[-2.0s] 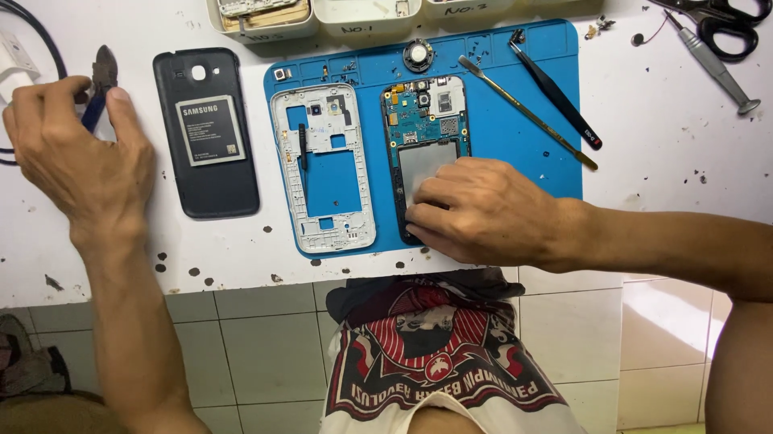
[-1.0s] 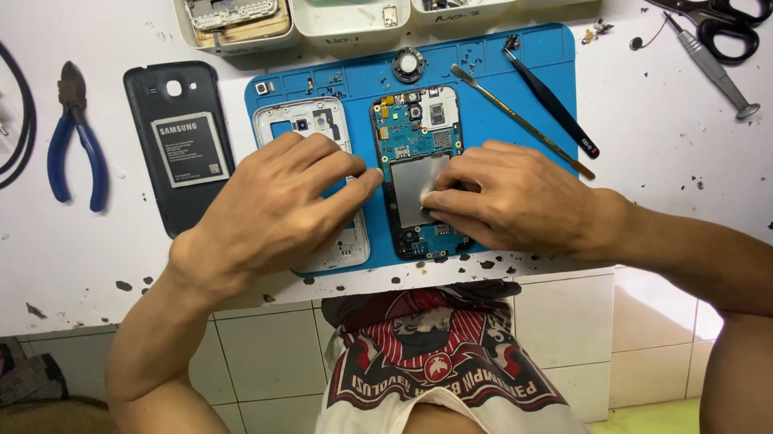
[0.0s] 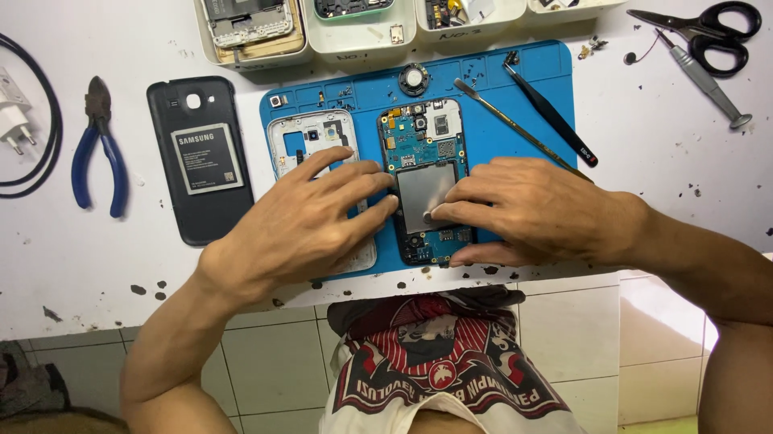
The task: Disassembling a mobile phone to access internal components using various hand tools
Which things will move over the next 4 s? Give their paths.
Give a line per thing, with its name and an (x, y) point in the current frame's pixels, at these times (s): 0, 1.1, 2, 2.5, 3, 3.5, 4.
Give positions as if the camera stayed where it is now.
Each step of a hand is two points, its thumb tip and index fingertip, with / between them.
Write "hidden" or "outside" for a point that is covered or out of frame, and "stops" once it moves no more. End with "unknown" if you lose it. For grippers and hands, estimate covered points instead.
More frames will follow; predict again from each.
white phone midframe: (321, 190) (329, 208) stops
black tweezers: (552, 116) (552, 116) (552, 116) (552, 116) (552, 115) (548, 106) (622, 78)
left hand: (376, 222)/(389, 198) (364, 286)/(354, 267) (227, 114)/(203, 144) (256, 121)/(223, 155) (252, 116)/(218, 152) (250, 113)/(218, 155) (148, 69)/(147, 108)
right hand: (455, 266)/(435, 215) (464, 272)/(446, 235) (455, 202)/(451, 187) (516, 105)/(524, 95) (543, 134)/(549, 93) (552, 126)/(545, 101) (593, 106)/(587, 56)

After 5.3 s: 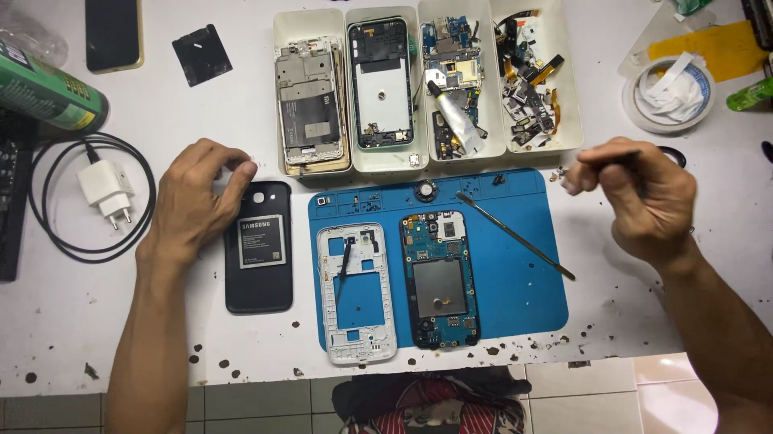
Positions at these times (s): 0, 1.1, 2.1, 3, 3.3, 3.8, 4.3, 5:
black tweezers: (610, 160) hidden hidden (540, 245) (544, 241) (543, 243) (536, 251) (547, 245)
gold metal spudger: (516, 236) (516, 236) (516, 236) (516, 236) (518, 231) (514, 234) (513, 235) (532, 236)

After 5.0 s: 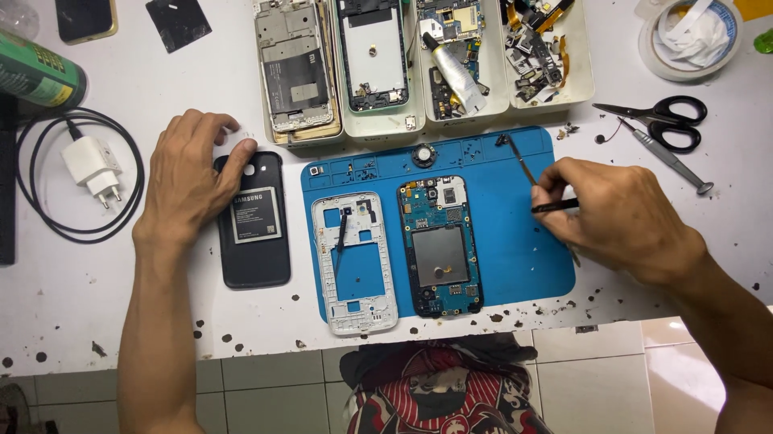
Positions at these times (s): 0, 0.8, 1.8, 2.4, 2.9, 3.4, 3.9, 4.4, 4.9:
black tweezers: (556, 206) (636, 188) (565, 261) (585, 263) (592, 241) (523, 189) (508, 197) (517, 183) (531, 191)
gold metal spudger: (540, 197) (625, 204) (624, 191) stops
left hand: (249, 141)/(233, 131) (248, 141)/(232, 129) (283, 194)/(302, 183) (284, 192)/(304, 182) (283, 194)/(302, 181) (281, 192)/(303, 181) (283, 189)/(301, 186) (293, 190)/(303, 183) (294, 188)/(301, 182)
right hand: (536, 205)/(547, 190) (620, 196)/(637, 183) (539, 262)/(541, 208) (547, 254)/(555, 213) (590, 252)/(565, 235) (515, 198)/(507, 190) (490, 199)/(486, 201) (501, 206)/(495, 180) (507, 212)/(501, 195)

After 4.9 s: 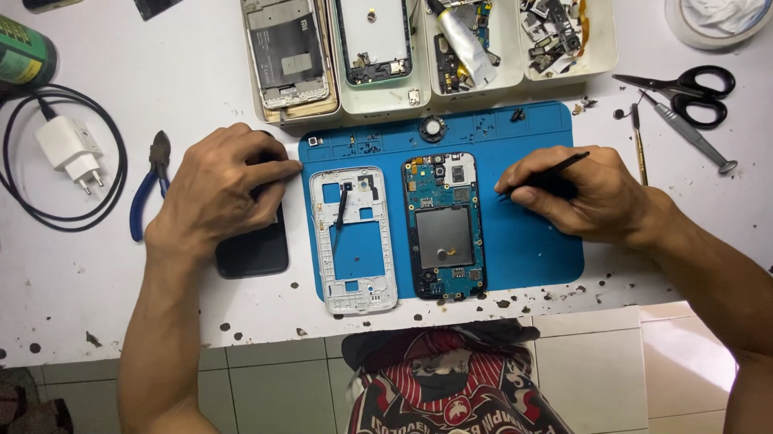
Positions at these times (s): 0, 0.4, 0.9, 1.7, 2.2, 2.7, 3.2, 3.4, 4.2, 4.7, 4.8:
black tweezers: (543, 176) (537, 193) (533, 198) (503, 214) (494, 212) stops
right hand: (517, 198)/(511, 179) (519, 213)/(511, 194) (519, 218)/(508, 201) (496, 227)/(472, 221) (488, 222)/(465, 221) (485, 222)/(467, 222) (482, 224)/(465, 225) (482, 224)/(466, 225) (488, 216)/(471, 215) stops

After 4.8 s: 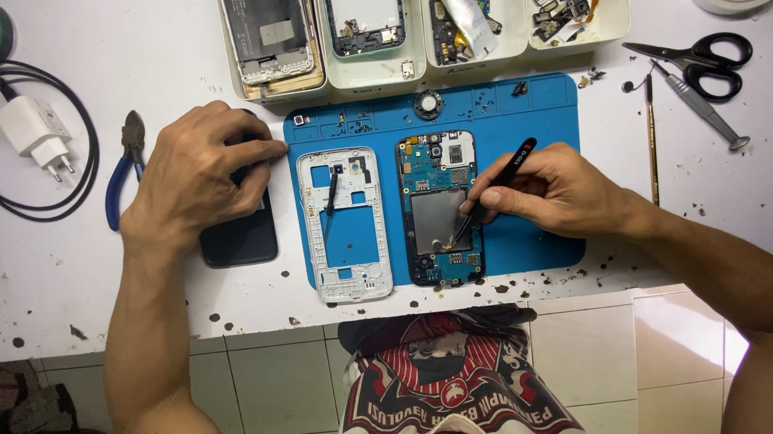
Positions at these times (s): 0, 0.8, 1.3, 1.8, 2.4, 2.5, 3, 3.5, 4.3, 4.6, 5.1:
black tweezers: (493, 192) (492, 191) (498, 184) (506, 172) (513, 163) (514, 162) (520, 103) (396, 51) (369, 69) (368, 79) (354, 102)
small coin vibration motor with flex tab: (440, 247) (437, 248) (438, 241) (443, 234) (442, 225) (442, 222) (444, 164) (333, 109) (328, 116) stops
right hand: (485, 203)/(468, 200) (484, 202)/(468, 198) (490, 190)/(475, 190) (500, 171)/(483, 172) (507, 158)/(489, 161) (509, 155)/(492, 159) (503, 101)/(490, 104) (373, 49)/(369, 53) (352, 67)/(349, 65) (359, 79)/(354, 72) (342, 106)/(328, 98)

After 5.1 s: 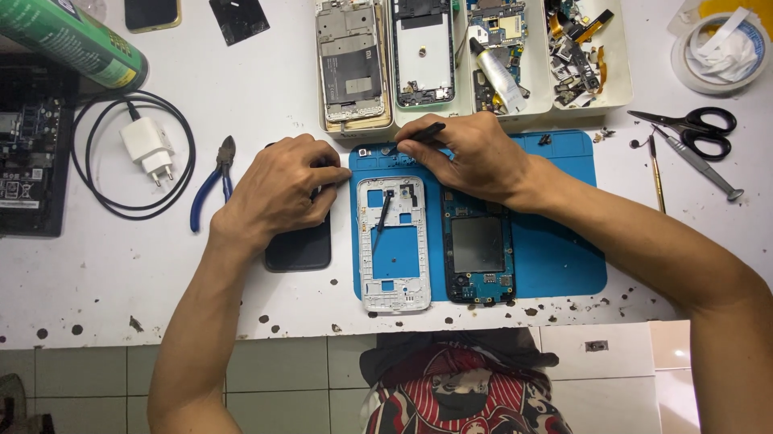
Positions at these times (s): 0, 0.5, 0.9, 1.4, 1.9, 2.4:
black tweezers: (418, 136) (475, 124) (578, 123) (563, 138) (561, 140) (555, 145)
right hand: (408, 138)/(398, 132) (460, 128)/(450, 124) (571, 120)/(560, 122) (561, 128)/(551, 122) (544, 148)/(545, 124) (538, 153)/(538, 131)

